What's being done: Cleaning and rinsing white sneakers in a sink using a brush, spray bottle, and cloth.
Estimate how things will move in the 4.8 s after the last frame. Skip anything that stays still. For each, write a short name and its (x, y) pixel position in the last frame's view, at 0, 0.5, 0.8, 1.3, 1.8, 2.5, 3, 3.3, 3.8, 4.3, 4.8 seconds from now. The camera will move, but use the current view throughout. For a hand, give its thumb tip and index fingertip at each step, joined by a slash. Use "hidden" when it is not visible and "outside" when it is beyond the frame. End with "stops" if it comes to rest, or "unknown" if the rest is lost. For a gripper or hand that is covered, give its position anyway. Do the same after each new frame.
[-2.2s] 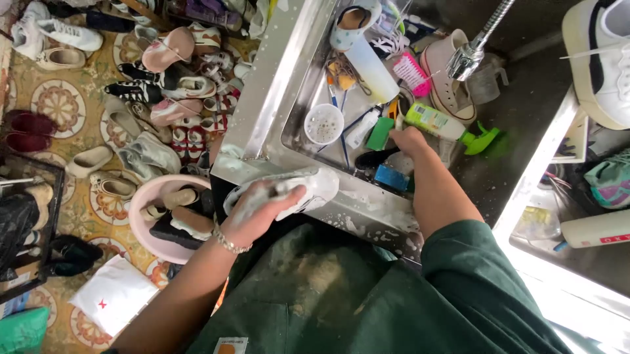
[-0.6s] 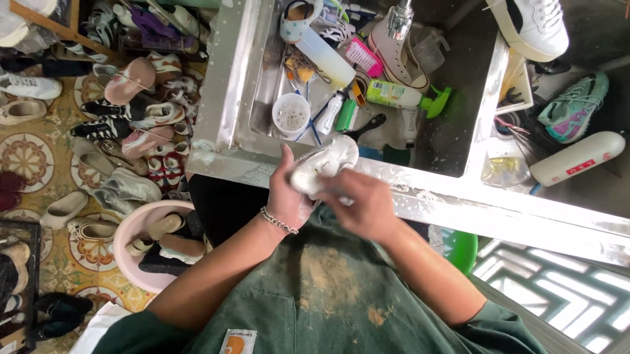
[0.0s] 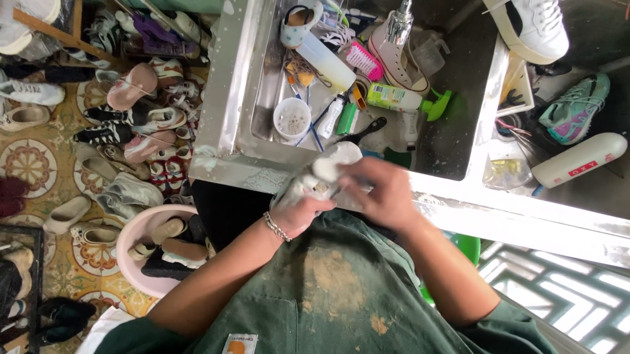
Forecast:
white sneaker with black stripes: (317, 177) (318, 173) (319, 172) (320, 171) (328, 172) (329, 174) (331, 176) (331, 180) (329, 177) (341, 170) (331, 174)
white scrub brush with grey handle: (339, 174) (319, 190) (318, 191) (323, 183) (354, 167) (323, 204) (354, 173) (363, 173) (359, 182) (354, 178) (370, 170)
left hand: (340, 191)/(344, 174) (346, 189)/(339, 179) (340, 195)/(342, 189) (357, 182)/(352, 178) (311, 141)/(341, 157) (307, 157)/(335, 163) (309, 148)/(330, 154) (320, 151)/(332, 154) (344, 167)/(328, 157) (331, 136)/(343, 134) (338, 162)/(329, 156)
right hand: (337, 180)/(339, 175) (319, 199)/(324, 196) (318, 197)/(322, 194) (326, 191)/(329, 192) (356, 174)/(357, 175) (330, 211)/(332, 207) (353, 176)/(356, 179) (365, 174)/(367, 175) (357, 183)/(365, 188) (357, 185)/(364, 193) (373, 175)/(377, 182)

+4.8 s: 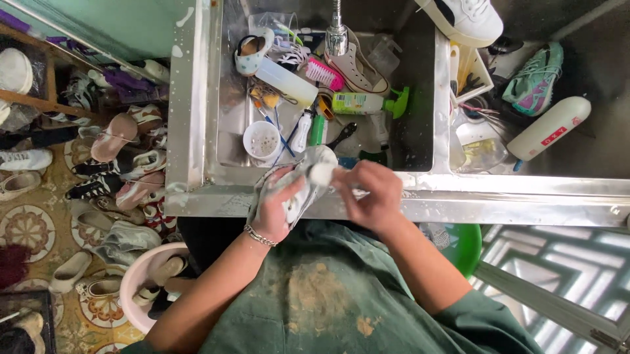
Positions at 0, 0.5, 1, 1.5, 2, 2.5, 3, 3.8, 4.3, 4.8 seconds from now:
white sneaker with black stripes: (299, 187) (287, 188) (290, 192) (301, 198) (309, 193) (299, 190) (298, 193) (301, 206) stops
white scrub brush with grey handle: (332, 177) (343, 167) (345, 170) (355, 162) (308, 199) (296, 212) (356, 166) (335, 170) (316, 186) (310, 197)
left hand: (303, 174)/(295, 170) (323, 210)/(313, 190) (333, 218)/(329, 195) (346, 232)/(338, 210) (343, 226)/(351, 216) (351, 217)/(341, 192) (306, 206)/(294, 169) (319, 203)/(312, 185) (317, 206)/(318, 184) (319, 208)/(320, 188)
right hand: (335, 181)/(341, 187) (341, 171)/(347, 173) (343, 173)/(346, 173) (359, 162)/(359, 162) (318, 200)/(315, 197) (302, 212)/(301, 210) (357, 169)/(361, 165) (333, 171)/(339, 170) (315, 185)/(321, 185) (309, 196)/(318, 199)

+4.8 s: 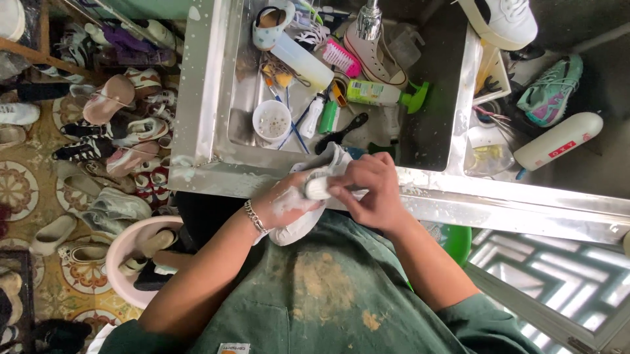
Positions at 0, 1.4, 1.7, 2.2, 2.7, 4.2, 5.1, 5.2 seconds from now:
white sneaker with black stripes: (309, 195) (311, 197) (312, 194) (344, 160) (328, 161) (315, 179) (313, 171) (312, 169)
white scrub brush with grey handle: (327, 188) (345, 180) (352, 167) (412, 152) (341, 207) (350, 156) (341, 151) (311, 193)
left hand: (332, 199)/(333, 179) (331, 207)/(325, 186) (332, 199)/(320, 186) (381, 171)/(343, 178) (347, 206)/(331, 199) (320, 222)/(308, 198) (319, 220)/(299, 214) (330, 212)/(312, 207)
right hand: (327, 187)/(334, 190) (346, 175)/(348, 181) (349, 167)/(357, 176) (418, 157)/(416, 160) (345, 206)/(347, 209) (352, 156)/(354, 159) (340, 150)/(343, 154) (308, 192)/(315, 193)

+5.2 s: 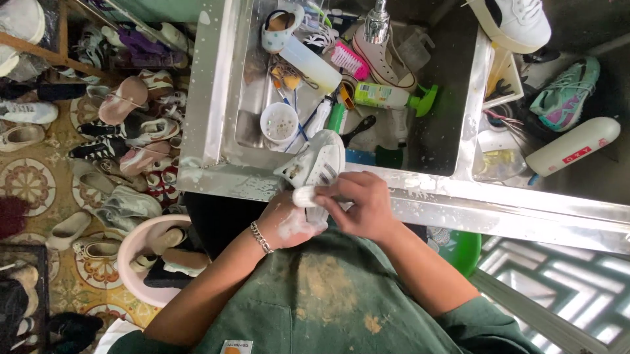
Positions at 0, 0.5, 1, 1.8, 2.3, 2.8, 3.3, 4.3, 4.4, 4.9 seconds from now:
white sneaker with black stripes: (318, 172) (319, 171) (314, 152) (240, 152) (239, 159) (321, 121) (370, 138) (377, 138) stops
white scrub brush with grey handle: (316, 197) (332, 175) (342, 171) (307, 118) (343, 146) (379, 175) (373, 185) (401, 161) (383, 173) (395, 163)
left hand: (335, 215)/(317, 210) (325, 219)/(310, 218) (341, 215)/(327, 192) (211, 153)/(237, 140) (206, 148)/(238, 141) (307, 110)/(316, 110) (368, 124)/(362, 121) (381, 128)/(371, 124) (377, 125)/(367, 123) (380, 128)/(367, 128)
right hand: (313, 196)/(319, 196) (331, 174)/(335, 177) (316, 205)/(322, 166) (317, 138)/(318, 118) (284, 132)/(279, 123) (382, 183)/(384, 170) (370, 187)/(370, 183) (401, 166)/(406, 159) (378, 177)/(383, 168) (394, 168)/(398, 162)

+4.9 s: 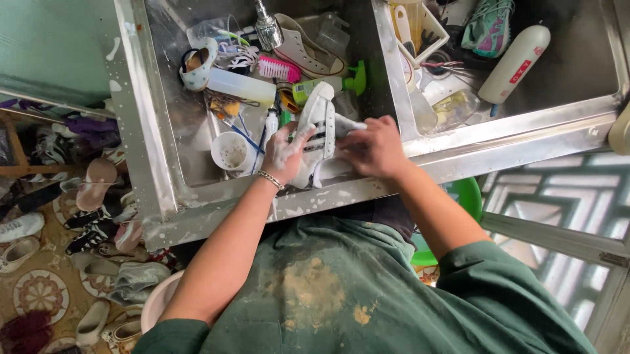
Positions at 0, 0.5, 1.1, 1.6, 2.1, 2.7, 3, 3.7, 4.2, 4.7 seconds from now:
white sneaker with black stripes: (316, 134) (318, 135) (321, 139) (319, 141) (320, 140) (300, 144) stops
white scrub brush with grey handle: (341, 150) (349, 141) (348, 149) (346, 150) (329, 173) (331, 168) (333, 166) (338, 164) hidden hidden
left hand: (313, 124)/(306, 127) (315, 130)/(310, 130) (319, 129)/(314, 130) (317, 131)/(310, 133) (315, 131)/(308, 135) (300, 160)/(264, 124) (305, 163)/(277, 133) (306, 165)/(280, 135) (305, 163)/(279, 139) (306, 157)/(279, 133)
right hand: (342, 155)/(343, 148) (351, 138)/(352, 133) (344, 152)/(345, 146) (351, 155)/(350, 149) (329, 178)/(331, 174) (324, 181)/(324, 175) (321, 180)/(340, 174) (332, 174)/(353, 167) (321, 178)/(339, 170) (323, 173)/(340, 164)

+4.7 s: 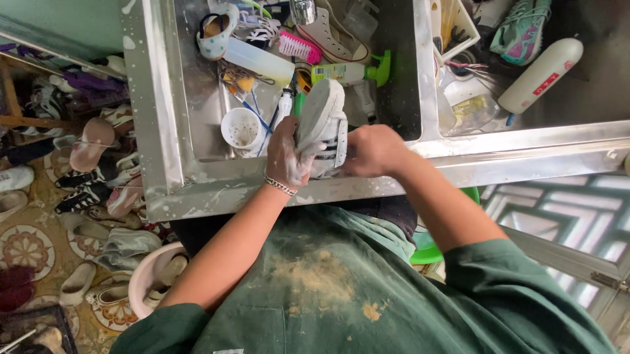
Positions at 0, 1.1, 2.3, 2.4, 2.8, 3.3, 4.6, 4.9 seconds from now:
white sneaker with black stripes: (323, 130) (323, 130) (321, 164) (318, 170) (315, 171) (314, 169) stops
white scrub brush with grey handle: hidden (353, 153) (334, 191) (336, 189) (349, 179) (332, 185) (322, 181) (323, 187)
left hand: (327, 147)/(299, 118) (324, 150)/(299, 122) (333, 176)/(333, 139) (324, 198)/(335, 142) (304, 195)/(327, 139) (311, 195)/(325, 135) (301, 190)/(314, 128) (301, 192)/(317, 132)
right hand: (338, 164)/(357, 157) (348, 163)/(372, 158) (346, 198)/(339, 181) (340, 187)/(344, 183) (341, 180)/(344, 173) (336, 198)/(339, 185) (324, 192)/(325, 198) (327, 196)/(336, 203)

